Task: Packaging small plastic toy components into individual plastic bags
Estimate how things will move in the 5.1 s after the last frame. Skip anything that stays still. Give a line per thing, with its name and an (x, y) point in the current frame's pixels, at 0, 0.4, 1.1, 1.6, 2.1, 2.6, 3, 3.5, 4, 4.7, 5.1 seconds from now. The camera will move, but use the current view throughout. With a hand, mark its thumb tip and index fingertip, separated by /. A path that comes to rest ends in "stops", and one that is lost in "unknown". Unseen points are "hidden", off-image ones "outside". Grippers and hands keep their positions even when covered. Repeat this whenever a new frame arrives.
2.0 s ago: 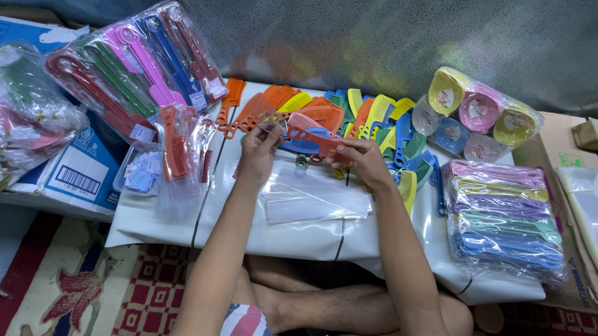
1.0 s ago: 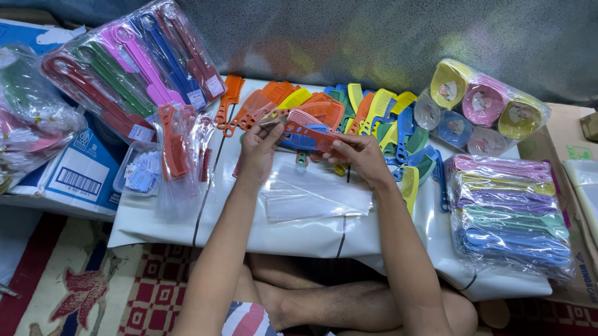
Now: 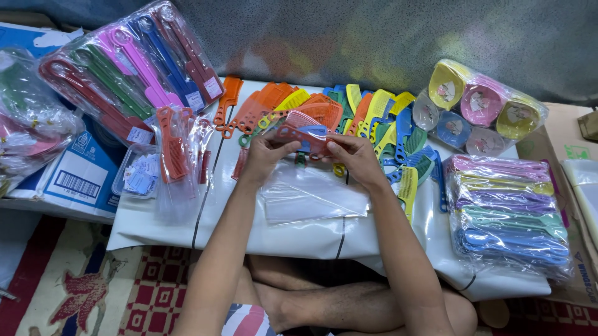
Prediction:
orange plastic comb: (312, 139) (310, 136) (306, 130) (304, 125) (299, 123) (299, 126) (298, 125) (298, 127) (292, 131) (297, 124) (306, 129)
clear plastic bag: (284, 132) (293, 132) (301, 130) (302, 126) (301, 125) (302, 128) (302, 127) (302, 129) (300, 133) (307, 125) (313, 129)
left hand: (302, 144)/(295, 133) (288, 131)/(286, 123) (283, 128)/(284, 123) (276, 125)/(277, 122) (279, 127)/(279, 128) (279, 127)/(277, 129) (281, 128)/(278, 129) (282, 130)/(277, 130) (287, 131)/(281, 128) (277, 125)/(281, 124) (289, 131)/(289, 131)
right hand: (328, 145)/(324, 135) (333, 140)/(330, 133) (341, 134)/(341, 127) (343, 132)/(343, 127) (342, 134)/(340, 125) (339, 136)/(340, 127) (338, 136)/(342, 123) (336, 137)/(340, 126) (333, 142)/(331, 130) (345, 131)/(347, 126) (346, 134)/(353, 124)

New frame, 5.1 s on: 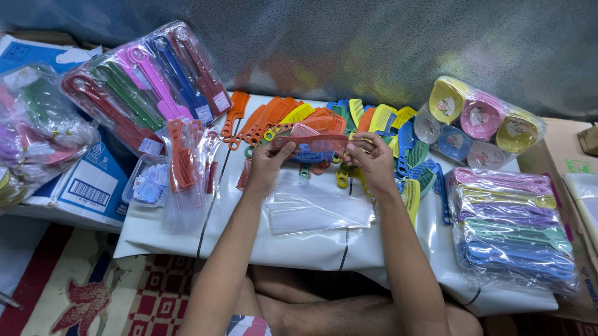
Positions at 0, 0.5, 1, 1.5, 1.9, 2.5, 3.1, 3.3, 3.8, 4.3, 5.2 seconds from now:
orange plastic comb: (310, 141) (314, 139) (313, 149) (205, 137) (188, 144) stops
clear plastic bag: (317, 142) (318, 140) (309, 147) (206, 145) (187, 156) stops
orange plastic comb: (307, 132) (307, 132) (307, 132) (307, 132) (307, 132) (307, 132) (307, 132) (307, 132) (336, 134) (321, 143) (318, 144)
left hand: (294, 143)/(294, 143) (266, 131)/(279, 124) (260, 132)/(277, 128) (244, 133)/(279, 129) (244, 130)/(279, 128) (267, 133)/(282, 131) (275, 135)/(283, 130) (274, 134)/(281, 130) (275, 135)/(282, 130) (294, 143)/(294, 135) (293, 143)/(293, 142)
right hand: (349, 147)/(356, 137) (351, 146)/(350, 142) (339, 164)/(338, 153) (209, 194)/(206, 144) (182, 196)/(185, 162) (269, 150)/(269, 132) (337, 147)/(337, 136) (338, 162)/(339, 137) (343, 148)/(347, 136) (331, 155)/(333, 144) (330, 155)/(330, 147)

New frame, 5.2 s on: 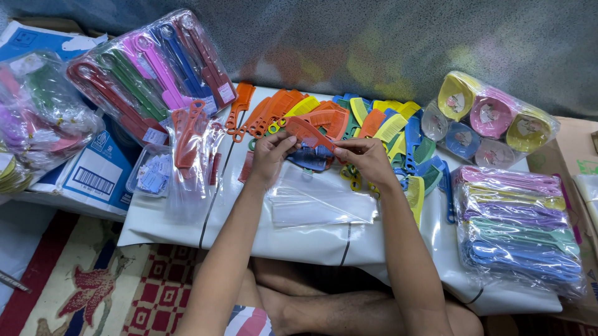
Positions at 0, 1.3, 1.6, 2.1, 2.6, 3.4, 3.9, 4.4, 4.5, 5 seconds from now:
orange plastic comb: (321, 139) (319, 142) (320, 142) (320, 140) (319, 140) (333, 129) (314, 166) (306, 166) (308, 167) (312, 179)
left hand: (297, 137)/(297, 136) (294, 141)/(294, 138) (295, 141)/(293, 135) (298, 143)/(293, 135) (298, 142)/(287, 135) (301, 141)/(290, 133) (289, 133)/(286, 129) (285, 131)/(283, 127) (282, 130)/(282, 126) (278, 130)/(279, 125)
right hand: (334, 150)/(334, 142) (333, 152)/(332, 143) (333, 152)/(332, 144) (333, 151)/(333, 143) (333, 150)/(333, 143) (342, 142)/(344, 134) (322, 182)/(319, 170) (312, 229)/(307, 172) (315, 238)/(308, 176) (314, 214)/(314, 187)

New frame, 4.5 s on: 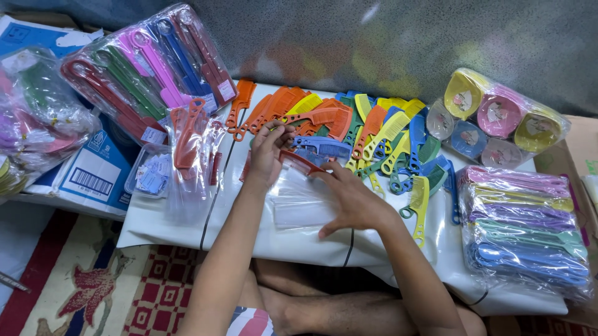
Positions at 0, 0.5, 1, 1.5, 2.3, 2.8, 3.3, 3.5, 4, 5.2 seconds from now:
orange plastic comb: (310, 166) (315, 179) (325, 163) (326, 170) (338, 113) (371, 110) (371, 112) (361, 118) (387, 121) (336, 139)
clear plastic bag: hidden (315, 194) (319, 193) (317, 190) (311, 129) (296, 126) (294, 119) (291, 116) (286, 119) (281, 128)
left hand: (283, 128)/(283, 124) (279, 128)/(280, 123) (280, 128)/(281, 124) (282, 128)/(283, 125) (297, 131)/(299, 127) (294, 132)/(290, 121) (284, 132)/(279, 127) (287, 132)/(280, 119) (286, 132)/(284, 125) (291, 131)/(287, 128)
right hand: (317, 240)/(310, 175) (316, 215)/(316, 187) (329, 180)/(325, 169) (328, 191)/(324, 174) (334, 142)/(335, 122) (366, 124)/(373, 112) (376, 123)/(381, 109) (366, 126)/(371, 119) (390, 114)/(386, 111) (338, 148)/(336, 137)

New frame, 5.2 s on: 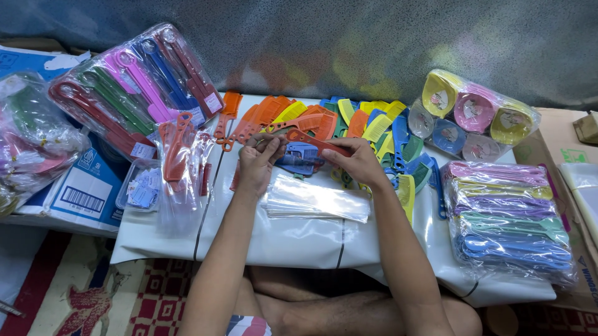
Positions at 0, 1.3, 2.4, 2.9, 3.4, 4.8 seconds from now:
clear plastic bag: (268, 137) (263, 136) (257, 138) (266, 138) (264, 134) (280, 129)
left hand: (278, 139)/(274, 137) (277, 137)/(268, 134) (276, 137)/(268, 138) (280, 139)/(273, 134) (275, 137)/(271, 133) (291, 133)/(280, 125)

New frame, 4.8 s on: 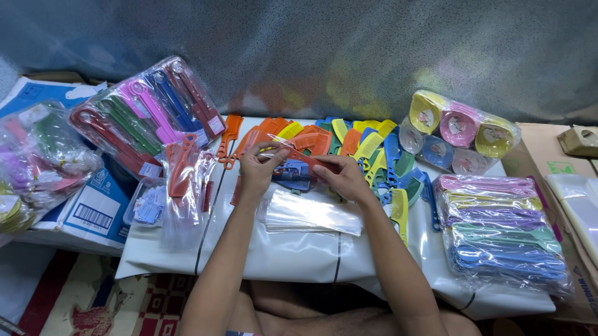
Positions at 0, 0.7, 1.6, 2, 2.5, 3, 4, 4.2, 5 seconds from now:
orange plastic comb: (308, 161) (306, 148) (318, 153) (314, 153) (312, 154) (319, 157) (321, 133) (318, 140) (178, 158)
clear plastic bag: (278, 147) (295, 148) (316, 153) (316, 153) (316, 155) (322, 157) (323, 143) (319, 148) (177, 170)
left hand: (289, 150)/(279, 143) (290, 155)/(284, 151) (312, 158)/(313, 153) (314, 161)/(316, 146) (314, 161)/(316, 146) (315, 159)/(323, 148) (317, 165)/(318, 162) (269, 158)/(268, 151) (275, 163)/(270, 157)
right hand: (314, 169)/(311, 158) (325, 158)/(324, 149) (342, 146)/(342, 140) (339, 146)/(341, 142) (330, 152)/(330, 147) (324, 159)/(333, 146) (332, 158)/(334, 142) (330, 155)/(330, 146) (178, 192)/(180, 171)

